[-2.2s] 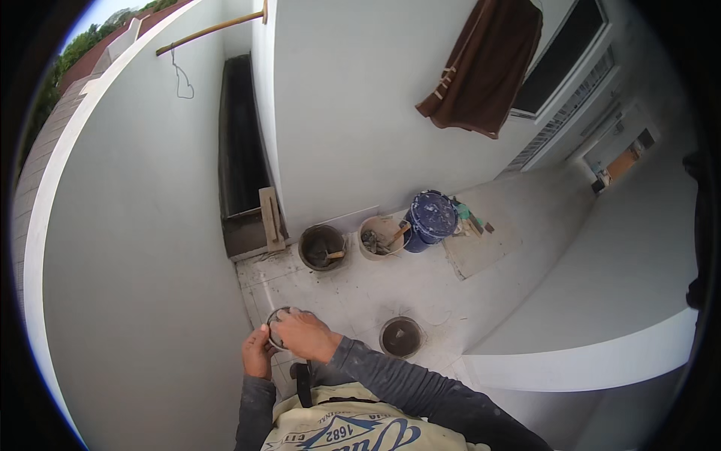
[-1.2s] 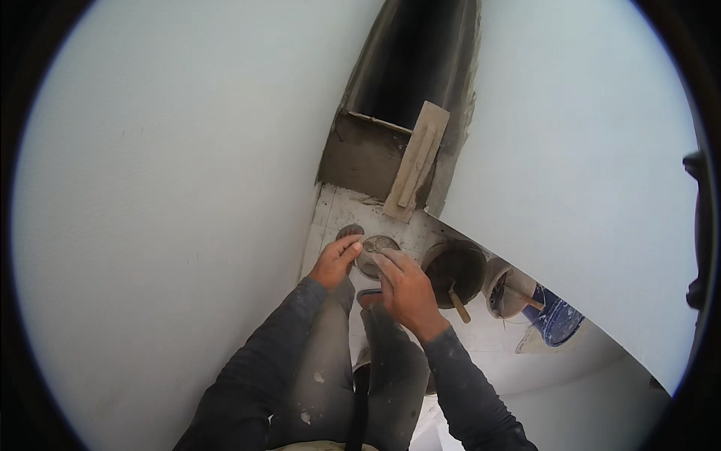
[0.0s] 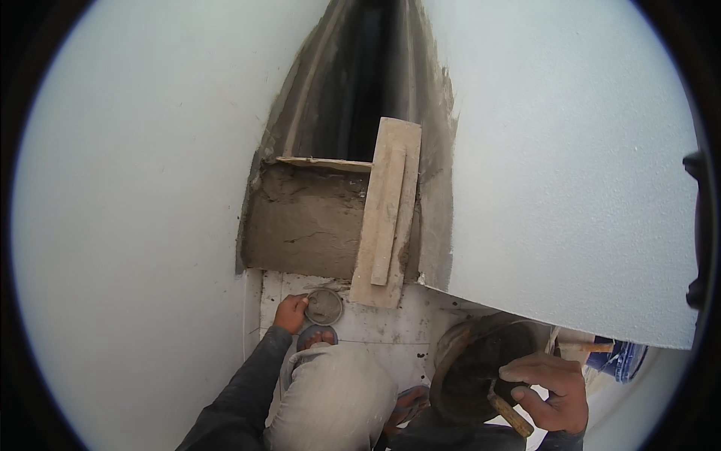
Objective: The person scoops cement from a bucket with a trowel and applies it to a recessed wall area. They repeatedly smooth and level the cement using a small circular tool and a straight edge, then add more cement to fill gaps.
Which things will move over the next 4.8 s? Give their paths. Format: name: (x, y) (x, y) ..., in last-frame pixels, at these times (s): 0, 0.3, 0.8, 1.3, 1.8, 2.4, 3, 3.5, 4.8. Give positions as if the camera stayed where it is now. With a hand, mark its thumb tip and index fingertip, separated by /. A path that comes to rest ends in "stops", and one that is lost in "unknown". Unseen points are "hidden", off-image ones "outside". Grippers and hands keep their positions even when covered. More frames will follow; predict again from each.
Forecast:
small round cup of cement powder: (323, 307) (323, 309) (323, 309) (323, 309) (323, 309) (323, 309) (323, 309) (323, 309) (349, 285)
wooden plastering float: (386, 213) (386, 213) (389, 208) (338, 274) (348, 428) (542, 403) (552, 384) (546, 385) (546, 385)
left hand: (304, 299)/(303, 297) (329, 264)/(326, 254) (391, 231)/(371, 219) (314, 272)/(316, 265) outside/(280, 429) (512, 405)/(513, 377) (524, 384)/(524, 376) (293, 306)/(295, 304) (322, 294)/(321, 275)
right hand: (508, 395)/(506, 376) (512, 395)/(510, 376) (535, 421)/(538, 408) outside outside outside outside (379, 414)/(377, 402) (342, 320)/(334, 293)

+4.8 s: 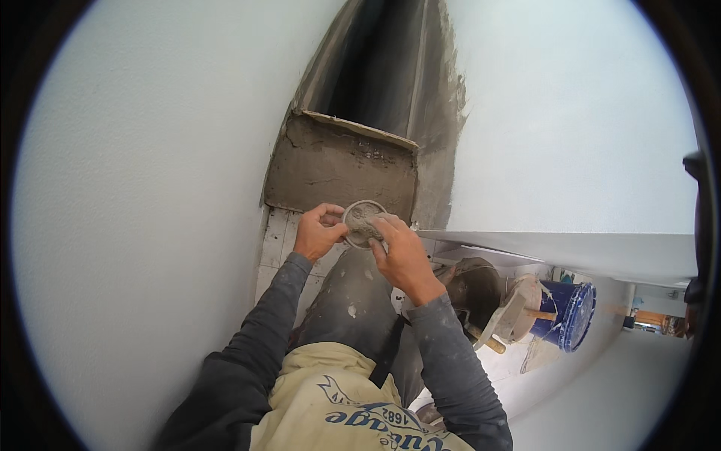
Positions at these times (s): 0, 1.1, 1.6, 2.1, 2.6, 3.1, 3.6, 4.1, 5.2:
small round cup of cement powder: (364, 223) (340, 179) (329, 207) stops
left hand: (344, 227)/(341, 213) (321, 189)/(313, 177) (309, 216)/(302, 203) stops
right hand: (374, 242)/(371, 221) (349, 136)/(347, 132) (337, 110)/(330, 107) (341, 111)/(332, 108) (309, 99)/(304, 95) (350, 109)/(339, 110) (405, 127)/(404, 124) (421, 129)/(419, 127) (425, 132)/(428, 132)

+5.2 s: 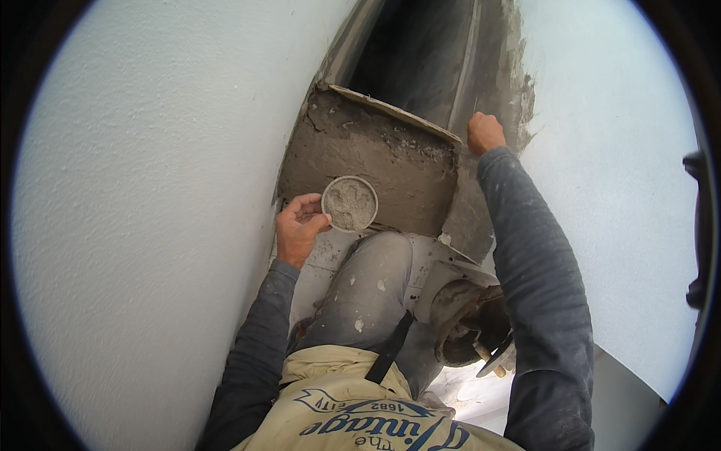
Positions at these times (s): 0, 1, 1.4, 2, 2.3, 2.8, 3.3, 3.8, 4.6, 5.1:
small round cup of cement powder: (349, 204) (351, 201) (359, 191) (360, 188) (352, 190) (345, 196) (347, 196) (350, 196) stops
left hand: (326, 215)/(320, 197) (329, 214)/(323, 195) (341, 205)/(333, 188) (341, 204)/(332, 186) (331, 206)/(323, 188) (324, 212)/(317, 194) (325, 211)/(319, 192) (329, 211)/(323, 193) stops
right hand: (474, 129)/(477, 128) (449, 130)/(441, 122) (363, 201)/(359, 182) (368, 189)/(364, 178) (374, 117)/(371, 111) (375, 89)/(362, 86) (399, 97)/(385, 96) (413, 100)/(400, 97) (410, 99)/(403, 100) (455, 119)/(456, 115)

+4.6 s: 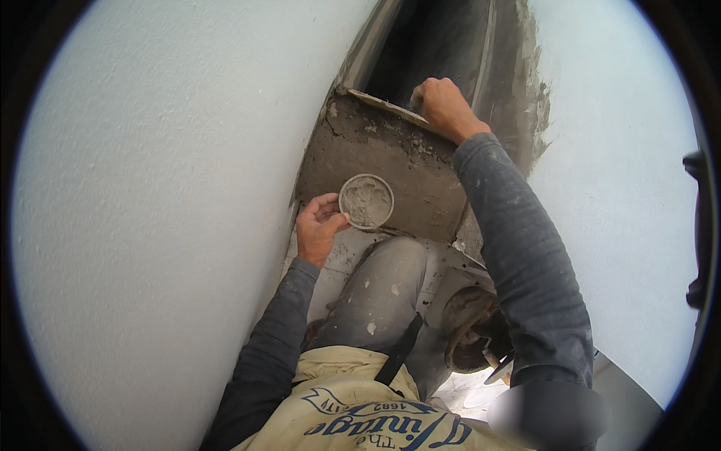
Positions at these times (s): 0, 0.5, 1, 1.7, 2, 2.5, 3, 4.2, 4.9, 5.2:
small round cup of cement powder: (366, 201) (371, 203) (371, 202) (377, 194) (384, 192) (368, 182) (356, 186) (364, 191) stops
left hand: (344, 215)/(338, 197) (348, 217)/(342, 197) (349, 215)/(343, 197) (356, 209)/(350, 191) (363, 206)/(356, 188) (346, 199)/(340, 182) (334, 203)/(327, 185) (342, 206)/(335, 188) stops
right hand: (427, 106)/(420, 106) (472, 126)/(472, 121) (483, 143)/(483, 138) (370, 209)/(369, 190) (380, 199)/(376, 185) (415, 127)/(406, 118) (418, 111)/(402, 106) (482, 142)/(481, 138) (464, 154)/(460, 148) (459, 143)/(456, 135)

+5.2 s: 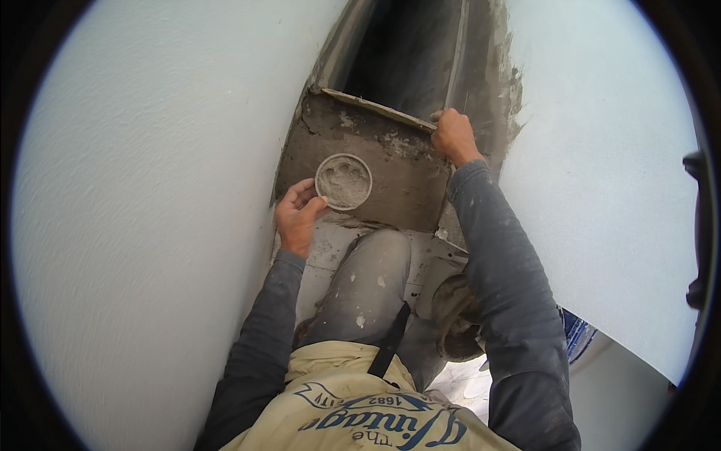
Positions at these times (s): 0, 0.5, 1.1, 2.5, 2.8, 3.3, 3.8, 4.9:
small round cup of cement powder: (344, 182) (376, 202) (383, 219) (333, 209) stops
left hand: (322, 197)/(315, 181) (351, 217)/(345, 197) (361, 232)/(355, 211) (311, 228)/(305, 209) (308, 229)/(304, 208) stops
right hand: (435, 132)/(431, 125) (366, 226)/(368, 203) (387, 222)/(383, 204) (401, 102)/(388, 100) (411, 103)/(394, 99) (449, 110)/(449, 108) (471, 129)/(472, 127) (416, 101)/(400, 96)

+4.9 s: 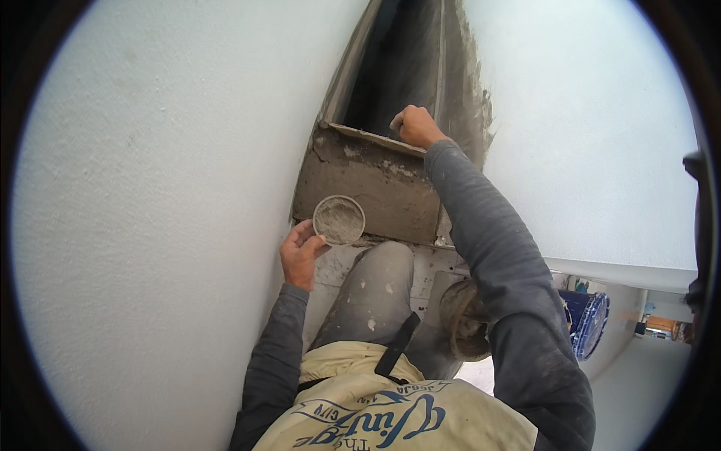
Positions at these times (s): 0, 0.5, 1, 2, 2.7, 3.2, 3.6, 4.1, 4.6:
left hand: (319, 237)/(315, 222) (324, 231)/(317, 218) (333, 228)/(325, 215) (323, 225)/(315, 213) stops
right hand: (406, 129)/(393, 126) (378, 181)/(370, 170) (349, 222)/(345, 216) (376, 120)/(364, 116) (406, 125)/(396, 124) (439, 132)/(438, 131) (450, 137)/(449, 136) (433, 156)/(429, 155) (417, 157)/(408, 151)

